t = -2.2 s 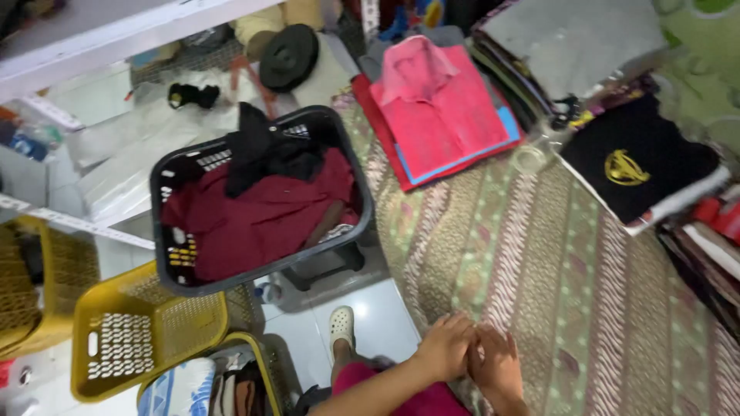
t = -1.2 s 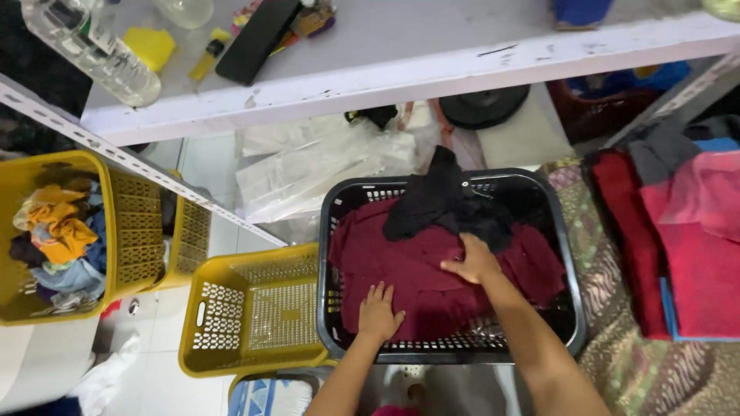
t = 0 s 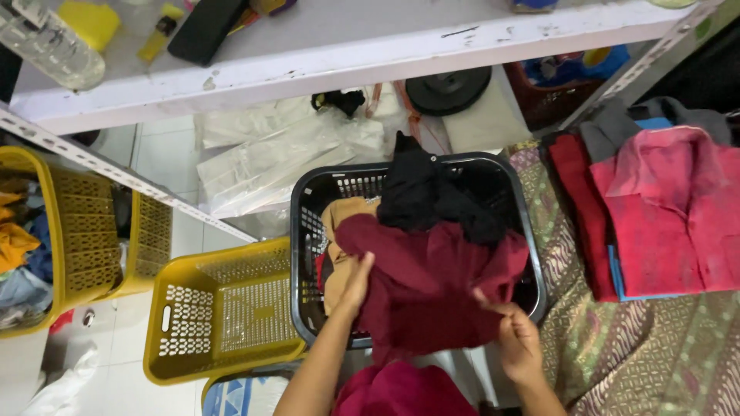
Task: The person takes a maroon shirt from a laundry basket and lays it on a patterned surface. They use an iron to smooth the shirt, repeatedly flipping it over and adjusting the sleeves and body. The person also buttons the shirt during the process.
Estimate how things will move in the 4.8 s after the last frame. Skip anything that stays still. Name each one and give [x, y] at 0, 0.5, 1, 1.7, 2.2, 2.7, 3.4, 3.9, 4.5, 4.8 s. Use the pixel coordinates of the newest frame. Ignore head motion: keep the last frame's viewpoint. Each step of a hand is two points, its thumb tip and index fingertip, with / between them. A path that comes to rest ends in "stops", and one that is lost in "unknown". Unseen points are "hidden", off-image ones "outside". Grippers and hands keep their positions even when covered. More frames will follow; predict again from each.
maroon button-up shirt: [425, 289] [435, 314] [456, 344] hidden outside outside outside outside outside outside
left hand: [367, 256]/[358, 253] [395, 340]/[412, 295] [388, 337]/[420, 295] outside/[670, 404] outside outside outside outside outside outside
right hand: [500, 318]/[483, 310] [491, 312]/[494, 300] [482, 320]/[500, 292] outside outside outside outside outside outside outside

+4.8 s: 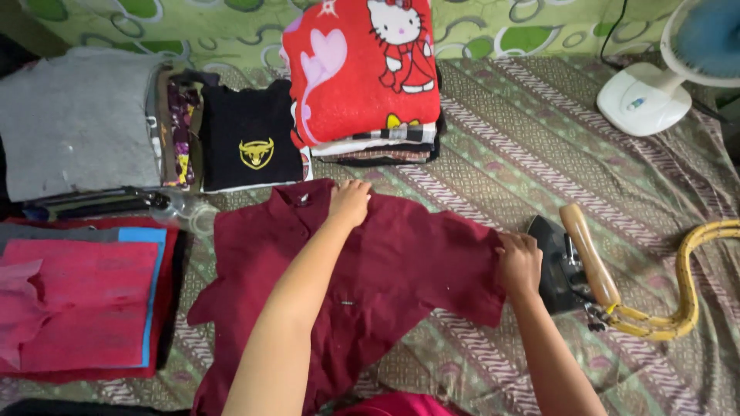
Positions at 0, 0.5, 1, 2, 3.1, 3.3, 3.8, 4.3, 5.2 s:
maroon button-up shirt: [341, 295] [345, 289] [343, 284] [342, 277] [341, 278] [336, 276] [343, 281] [333, 275] [323, 282]
left hand: [369, 196]/[369, 187] [337, 205]/[330, 205] [329, 188]/[321, 189] [408, 300]/[413, 292] [430, 278]/[420, 247] [414, 242]/[404, 219] [393, 194]/[383, 191] [417, 228]/[413, 205] [461, 332]/[472, 297]
right hand: [494, 252]/[498, 238] [537, 244]/[534, 241] [507, 228]/[513, 227] [491, 288]/[502, 284] [563, 354]/[571, 373] [541, 321]/[550, 284] [481, 217]/[495, 213] [461, 231]/[494, 215] [558, 230]/[583, 255]

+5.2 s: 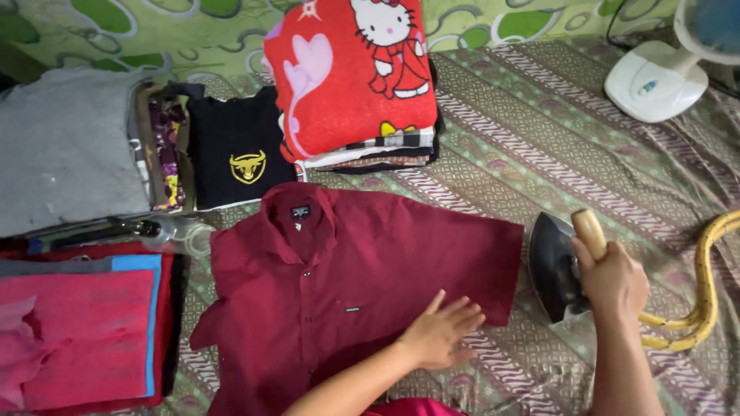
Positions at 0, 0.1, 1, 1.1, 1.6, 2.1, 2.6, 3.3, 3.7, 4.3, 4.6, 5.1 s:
iron with wooden handle and yellow hose: [576, 266] [559, 265] [439, 244] [443, 238] [479, 238] [455, 255] [467, 301] [442, 249] [498, 240] [434, 220] [451, 242] [581, 268]
left hand: [474, 355]/[484, 314] [453, 318]/[452, 287] [373, 282]/[368, 258] [373, 282]/[369, 258] [371, 280]/[367, 256] [371, 278]/[367, 254] [372, 277]/[369, 253] [370, 277]/[366, 253] stops
right hand: [576, 240]/[604, 266] [565, 244]/[593, 264] [415, 229]/[439, 219] [421, 225]/[445, 213] [453, 216]/[484, 215] [437, 253]/[462, 240] [453, 315]/[463, 292] [423, 236]/[444, 231] [482, 221]/[512, 222] [412, 196]/[438, 190] [435, 226]/[457, 218] [579, 235]/[613, 265]

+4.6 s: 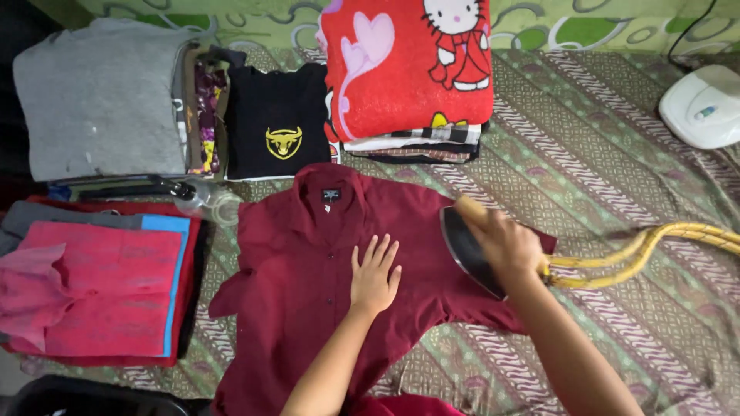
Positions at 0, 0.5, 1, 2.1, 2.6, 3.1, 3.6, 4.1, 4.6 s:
maroon button-up shirt: [345, 283] [345, 283] [359, 284] [366, 345] [347, 344] [424, 226] [437, 220] [441, 256] [426, 225]
iron with wooden handle and yellow hose: [486, 247] [617, 294] [655, 301] stops
left hand: [399, 269]/[397, 244] [399, 270]/[395, 244] [372, 310]/[364, 287] [471, 402]/[476, 381] [355, 404]/[343, 341] [294, 212]/[298, 190] [271, 302]/[295, 296] [244, 380]/[237, 380] [327, 310]/[317, 281]
right hand: [472, 229]/[496, 224] [623, 260]/[654, 296] [504, 234]/[528, 209] [437, 257]/[458, 236] [394, 279]/[401, 270] [587, 220]/[567, 206] [582, 288]/[601, 286] [654, 355]/[698, 375] [531, 243]/[543, 240]

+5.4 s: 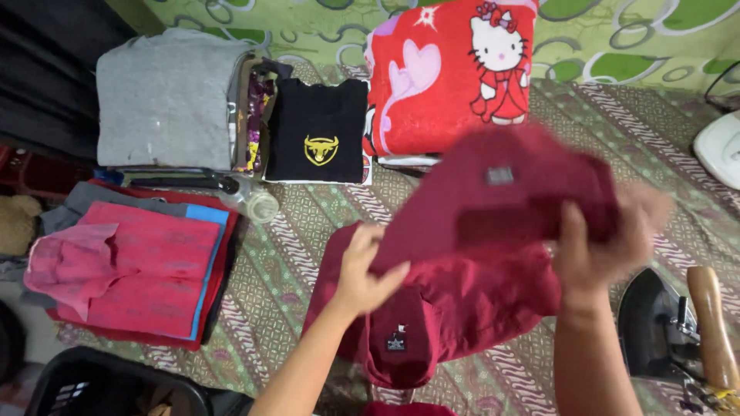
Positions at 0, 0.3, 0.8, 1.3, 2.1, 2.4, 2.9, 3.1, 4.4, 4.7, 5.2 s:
maroon button-up shirt: [457, 248] [441, 262] [425, 269] [447, 270] [436, 288] [438, 287] [439, 285] [438, 287] [427, 281] stops
iron with wooden handle and yellow hose: [676, 329] [676, 329] [676, 329] [676, 329] [676, 329] [676, 329] [676, 329] [676, 329] [656, 343] [598, 341] [525, 294]
left hand: [406, 266]/[404, 243] [381, 228]/[364, 206] [418, 371]/[436, 338] [369, 312]/[377, 311] [486, 327]/[489, 300] [486, 331]/[489, 296] [484, 331]/[487, 294] [486, 330]/[488, 293] [457, 357]/[459, 313] [453, 356]/[456, 311] [449, 349]/[453, 315]
right hand: [572, 206]/[595, 203] [525, 195]/[578, 148] [536, 288]/[545, 300] [600, 314]/[623, 325] [531, 297]/[531, 280] [534, 290]/[567, 260] [480, 314]/[491, 272] [510, 280]/[539, 251] [677, 322]/[700, 340] [619, 323]/[653, 308] [527, 266]/[557, 248]

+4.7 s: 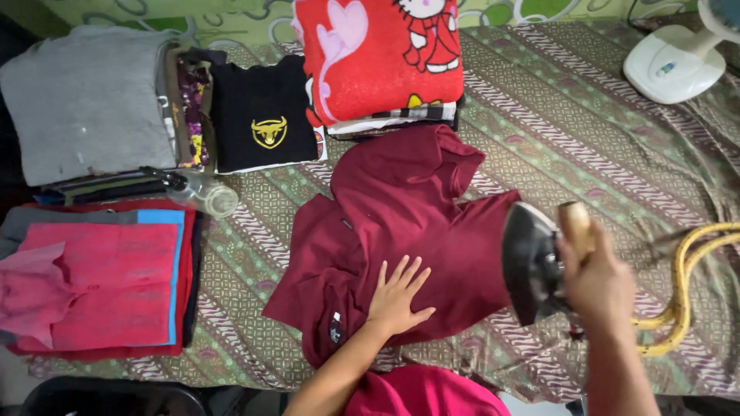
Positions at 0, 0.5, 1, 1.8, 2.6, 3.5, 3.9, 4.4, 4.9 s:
iron with wooden handle and yellow hose: [553, 263] [487, 238] [471, 282] [486, 278] [511, 278] [507, 241] [485, 265] [478, 227] [499, 260]
right hand: [566, 242]/[594, 222] [482, 210]/[506, 188] [468, 263]/[488, 238] [482, 258]/[507, 234] [511, 254]/[534, 234] [500, 213]/[521, 195] [475, 243]/[495, 220] [470, 201]/[491, 177] [498, 238]/[519, 217]

